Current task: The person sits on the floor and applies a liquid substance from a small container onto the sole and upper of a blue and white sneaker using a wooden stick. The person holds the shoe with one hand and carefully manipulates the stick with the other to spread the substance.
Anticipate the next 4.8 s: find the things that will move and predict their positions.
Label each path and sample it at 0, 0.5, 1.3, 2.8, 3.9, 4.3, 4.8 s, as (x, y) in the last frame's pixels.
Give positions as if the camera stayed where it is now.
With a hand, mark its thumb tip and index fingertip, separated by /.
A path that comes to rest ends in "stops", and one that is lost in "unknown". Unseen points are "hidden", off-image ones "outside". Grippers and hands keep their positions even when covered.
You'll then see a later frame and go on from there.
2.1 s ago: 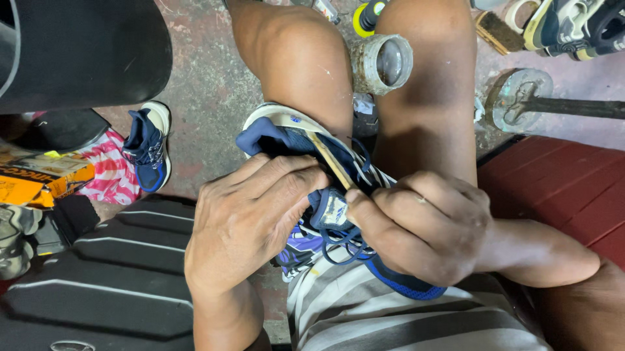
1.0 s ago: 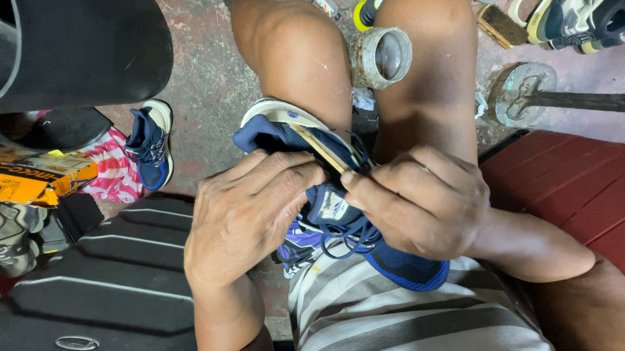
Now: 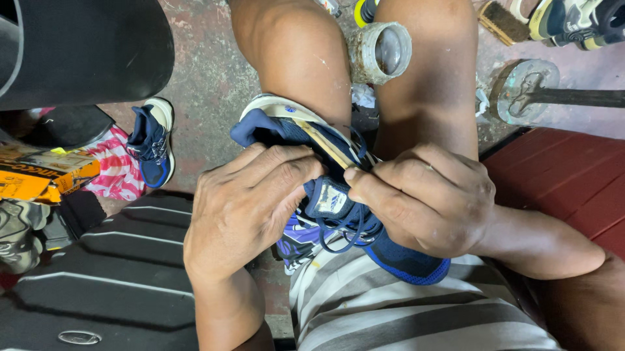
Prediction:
blue and white sneaker: (338, 193) (338, 196) (345, 215) (362, 202) (350, 195) (348, 193) (343, 190)
wooden stick: (334, 153) (327, 153) (429, 58) (422, 157) (346, 155) (342, 156) (335, 154)
left hand: (309, 191)/(316, 166) (307, 193)/(312, 174) (283, 198)/(301, 189) (314, 188)/(319, 172) (315, 193)/(322, 168) (315, 191)/(322, 167) (313, 187)/(321, 164)
right hand: (356, 184)/(358, 177) (347, 186)/(349, 172) (451, 91)/(446, 70) (458, 165)/(453, 141) (372, 189)/(380, 167) (362, 190)/(367, 171) (358, 190)/(357, 172)

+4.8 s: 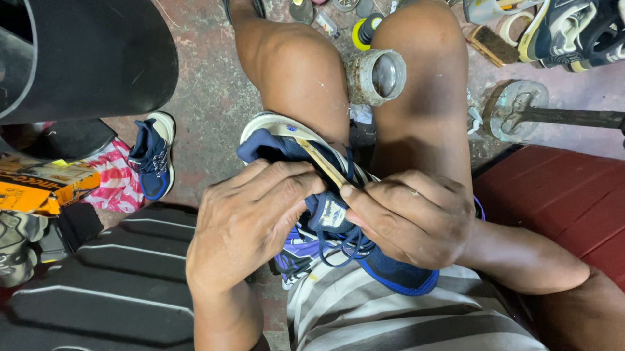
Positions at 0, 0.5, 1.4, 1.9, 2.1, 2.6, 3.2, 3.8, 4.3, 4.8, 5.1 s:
wooden stick: (330, 173) (344, 174) (334, 169) (339, 170) (342, 172) (334, 167) (348, 177) (352, 178) (353, 175) (376, 179) (348, 181)
left hand: (309, 204)/(317, 182) (313, 205)/(320, 183) (316, 208)/(323, 186) (311, 207)/(318, 186) (309, 206)/(315, 187) (310, 209)/(320, 190) (308, 207)/(314, 188) (308, 205)/(314, 185) (308, 201)/(313, 184) (295, 207)/(302, 197) (295, 206)/(302, 196)
right hand: (352, 207)/(351, 190) (365, 206)/(368, 195) (357, 198)/(360, 179) (362, 200)/(366, 184) (366, 201)/(371, 185) (354, 190)/(355, 170) (370, 205)/(374, 192) (376, 203)/(378, 192) (383, 205)/(386, 193) (421, 202)/(419, 191) (382, 212)/(377, 195)

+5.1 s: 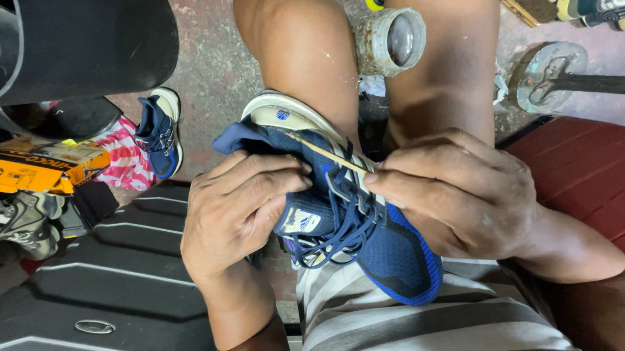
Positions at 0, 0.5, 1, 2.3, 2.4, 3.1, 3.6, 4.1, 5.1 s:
blue and white sneaker: (340, 203) (337, 203) (341, 198) (337, 198) (335, 198) (333, 196) (331, 189) (353, 171) (251, 121)
wooden stick: (347, 164) (333, 160) (324, 150) (335, 53) (305, 86) (391, 23) (380, 68) (484, 57) (530, 98)
left hand: (290, 191)/(297, 180) (296, 194)/(303, 177) (301, 194)/(308, 176) (296, 195)/(302, 177) (294, 194)/(300, 178) (297, 191)/(300, 176) (293, 194)/(306, 164) (259, 202)/(256, 168) (230, 163)/(229, 168)
right hand: (384, 198)/(378, 179) (364, 184)/(356, 172) (361, 173)/(349, 162) (345, 84)/(334, 68) (321, 95)/(309, 82) (315, 138)/(280, 117) (403, 77)/(377, 58) (495, 66)/(486, 45) (587, 76)/(518, 68)

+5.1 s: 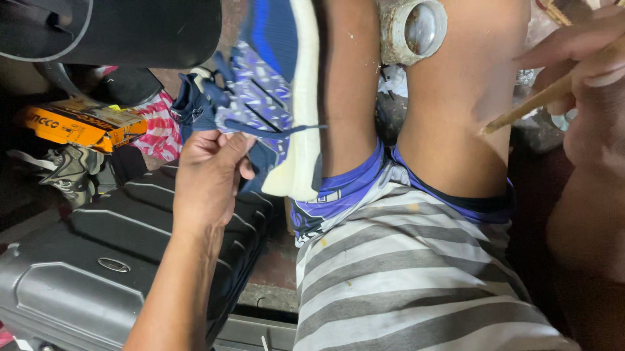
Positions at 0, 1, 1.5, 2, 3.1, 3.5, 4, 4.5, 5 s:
blue and white sneaker: (271, 93) (268, 62) (261, 60) (279, 52) (281, 60) (278, 65) (277, 67) (274, 72) (279, 74)
wooden stick: (547, 95) (492, 55) (426, 43) (499, 22) (350, 91) (333, 88) (339, 78) (338, 82) (336, 84)
left hand: (247, 129)/(246, 134) (271, 143)/(250, 144) (285, 120)/(259, 125) (281, 129)/(261, 131) (288, 115)/(265, 105) (286, 113)/(264, 104) (289, 109)/(268, 108) stops
right hand: (605, 72)/(539, 65) (498, 61)/(495, 38) (432, 75)/(422, 48) (516, 18)/(504, 20) (343, 89)/(351, 95) (322, 78)/(337, 86) (329, 61)/(347, 78) (333, 57)/(348, 76) (327, 65)/(337, 85)

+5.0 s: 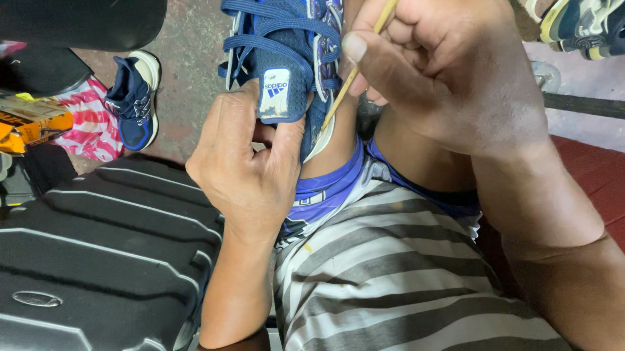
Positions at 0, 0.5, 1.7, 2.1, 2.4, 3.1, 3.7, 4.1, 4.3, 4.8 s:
blue and white sneaker: (283, 51) (286, 52) (267, 16) (269, 19) (270, 20) (290, 47) (292, 58) (291, 76) (294, 80) (301, 84)
wooden stick: (359, 60) (353, 71) (423, 13) (431, 20) (472, 6) (426, 77) (415, 74) (382, 87) (368, 92) (364, 84)
left hand: (294, 95)/(270, 89) (295, 94)/(271, 90) (285, 124)/(254, 117) (283, 126)/(254, 123) (285, 125)/(251, 113) (298, 108)/(271, 99) (297, 109)/(273, 99) (292, 105)/(269, 92) (295, 105)/(269, 93) (303, 104)/(278, 92)
right hand: (352, 37)/(359, 62) (343, 67)/(356, 77) (434, 49)/(429, 22) (432, 26)/(426, 16) outside (459, 63)/(443, 55) (434, 65)/(426, 55) (405, 72)/(393, 78) (392, 67)/(380, 75) (469, 27)/(413, 57)

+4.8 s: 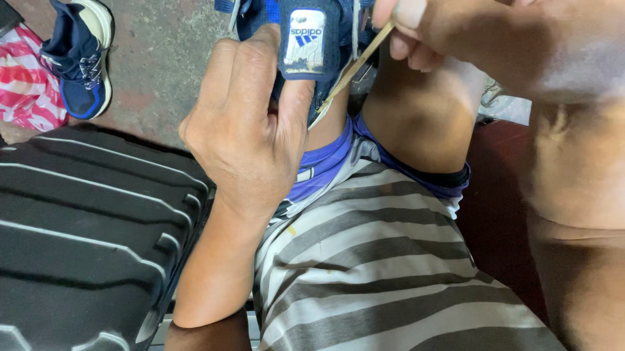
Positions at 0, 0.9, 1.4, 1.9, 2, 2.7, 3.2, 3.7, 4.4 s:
wooden stick: (366, 54) (345, 59) (343, 69) (338, 69) (340, 66) (345, 68) (349, 67) (350, 62) (362, 56)
right hand: outside/(421, 28) (407, 54)/(372, 89) (414, 62)/(380, 89) (396, 81)/(375, 92) (396, 83)/(376, 91) (368, 87)/(360, 81) (367, 91)/(359, 79) (370, 96)/(361, 75) (375, 96)/(368, 67)

